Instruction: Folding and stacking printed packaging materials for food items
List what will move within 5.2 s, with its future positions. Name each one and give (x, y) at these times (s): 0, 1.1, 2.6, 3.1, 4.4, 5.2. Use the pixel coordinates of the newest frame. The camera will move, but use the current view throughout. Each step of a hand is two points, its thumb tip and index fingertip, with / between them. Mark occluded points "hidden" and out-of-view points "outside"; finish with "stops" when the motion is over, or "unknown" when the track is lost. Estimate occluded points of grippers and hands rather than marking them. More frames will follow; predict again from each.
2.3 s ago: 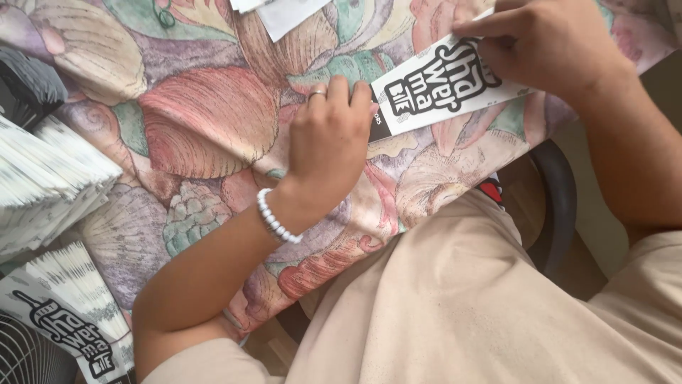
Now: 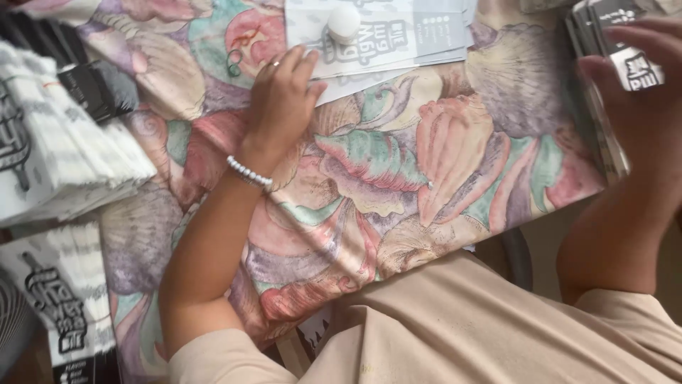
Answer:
printed shawarma wrapper sheet: (382, 30) (370, 42) (386, 20) outside (395, 74) (399, 69)
small white round container: (344, 21) (344, 21) (355, 29) (342, 43) hidden hidden
left hand: (326, 88)/(318, 54) (320, 71)/(307, 56) (320, 55)/(318, 57) outside (314, 101)/(293, 108) (319, 111)/(325, 100)
right hand: (542, 61)/(566, 33) (350, 59)/(355, 58) (359, 34)/(352, 23) (344, 62)/(365, 35) (469, 68)/(471, 38) (458, 63)/(469, 35)

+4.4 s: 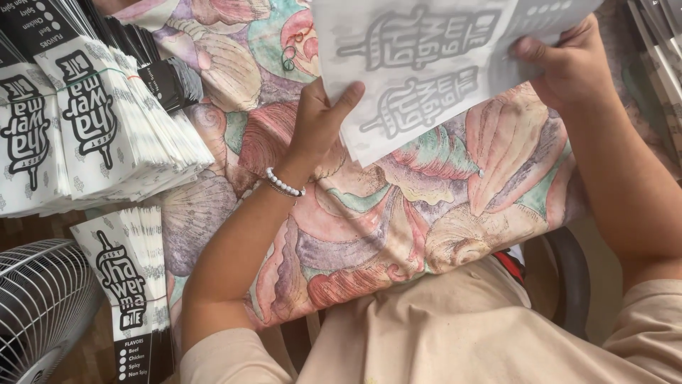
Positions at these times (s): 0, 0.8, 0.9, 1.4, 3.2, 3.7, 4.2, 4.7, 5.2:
printed shawarma wrapper sheet: (439, 62) (443, 58) (440, 60) (430, 59) (418, 61) (412, 67) (471, 160) (438, 168) (436, 170)
left hand: (362, 86)/(342, 94) (367, 95)/(371, 88) (370, 97)/(370, 85) (362, 94)/(365, 85) (348, 85)/(351, 71) (349, 91)/(353, 76) (332, 152)/(357, 122) (367, 112)/(373, 112) (365, 109)/(374, 109)
right hand: (517, 51)/(518, 22) (504, 47)/(515, 20) (503, 56)/(512, 25) (493, 61)/(509, 26) (499, 62)/(510, 31) unknown

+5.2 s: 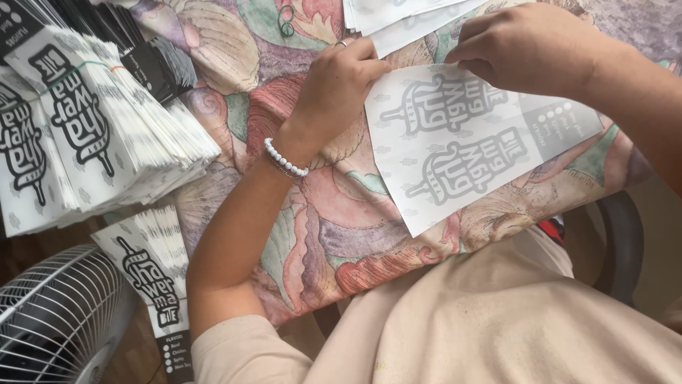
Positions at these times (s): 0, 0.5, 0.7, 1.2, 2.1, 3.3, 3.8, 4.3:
left hand: (382, 68)/(393, 67) (382, 73)/(396, 63) (387, 74)/(390, 76) (377, 76)/(378, 76) (387, 106)/(410, 72) (404, 99)/(445, 64) (400, 90)/(420, 64) (393, 90)/(428, 68)
right hand: (460, 59)/(450, 65) (473, 72)/(427, 71) (477, 70)/(427, 75) (469, 58)/(407, 70) (559, 46)/(516, 50) (602, 57)/(569, 50) (471, 85)/(449, 69) (503, 70)/(495, 74)

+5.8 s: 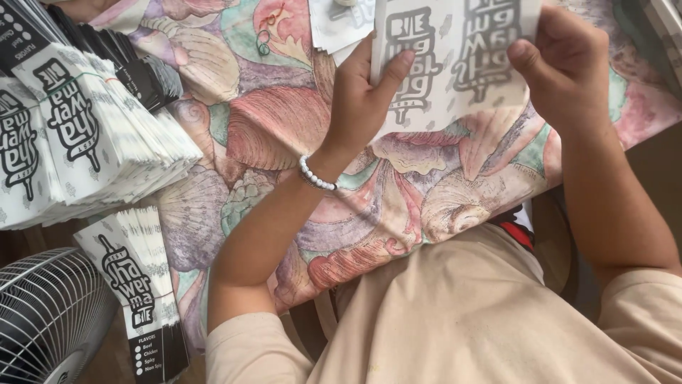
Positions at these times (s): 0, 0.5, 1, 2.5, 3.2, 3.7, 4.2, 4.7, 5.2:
printed shawarma wrapper sheet: (453, 48) (502, 98) (434, 82) (448, 89) (449, 93) stops
left hand: (410, 60)/(414, 47) (370, 82)/(372, 36) (364, 84)/(367, 70) (378, 142)/(383, 143) (372, 145)/(378, 150) (372, 149)/(379, 147) (372, 149)/(379, 149) (376, 143)/(382, 143) (374, 145)/(389, 140)
right hand: (508, 47)/(507, 21) (641, 130)/(625, 154) unknown

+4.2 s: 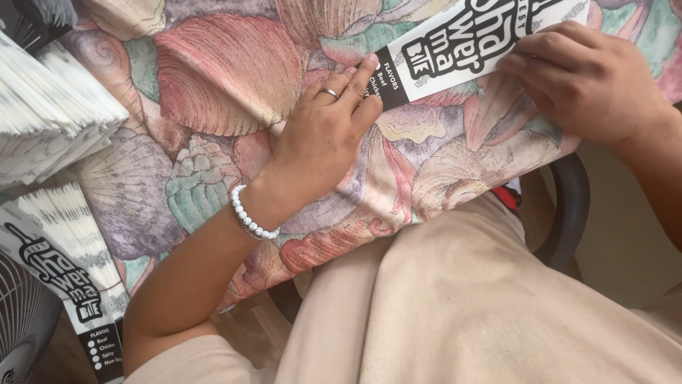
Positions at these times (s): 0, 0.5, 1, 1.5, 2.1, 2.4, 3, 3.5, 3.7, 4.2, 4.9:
printed shawarma wrapper sheet: (458, 49) (465, 40) (461, 42) (464, 34) (463, 37) (462, 44) (458, 28) (461, 34) (467, 36) (463, 36) outside
left hand: (357, 114)/(366, 114) (363, 107)/(371, 107) (359, 108)/(378, 102) (363, 110)/(377, 104) (361, 117)/(417, 87) (356, 104)/(394, 95) (350, 111)/(387, 98) (367, 84)/(381, 90) (372, 95)/(387, 84) (397, 53)/(386, 37) outside/(365, 8)
right hand: (517, 62)/(502, 64) (525, 62)/(509, 55) (445, 61)/(418, 44) (467, 4)/(441, 16) (511, 62)/(489, 64) (582, 62)/(533, 64) (408, 72)/(378, 41) outside (501, 67)/(482, 70) (513, 71)/(494, 70) outside

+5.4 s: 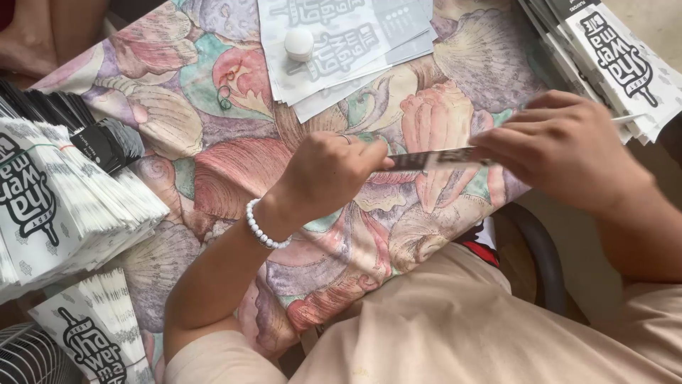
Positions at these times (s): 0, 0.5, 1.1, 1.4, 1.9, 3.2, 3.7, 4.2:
printed shawarma wrapper sheet: (485, 153) (600, 41) hidden hidden hidden hidden hidden hidden
printed shawarma wrapper sheet: (346, 32) (346, 32) (334, 35) (328, 34) (327, 40) (334, 43) (323, 38) (319, 73)
left hand: (395, 161)/(363, 173) (302, 107)/(293, 79) (289, 90)/(271, 65) (290, 81)/(275, 69) (284, 71)/(276, 72) (290, 73)/(266, 50) (289, 55)/(263, 75) (265, 140)/(282, 120)
right hand: (472, 155)/(479, 147) (547, 33)/outside (300, 74)/(299, 76) (301, 61)/(294, 53) (300, 62)/(298, 65) (304, 59)/(321, 65) unknown

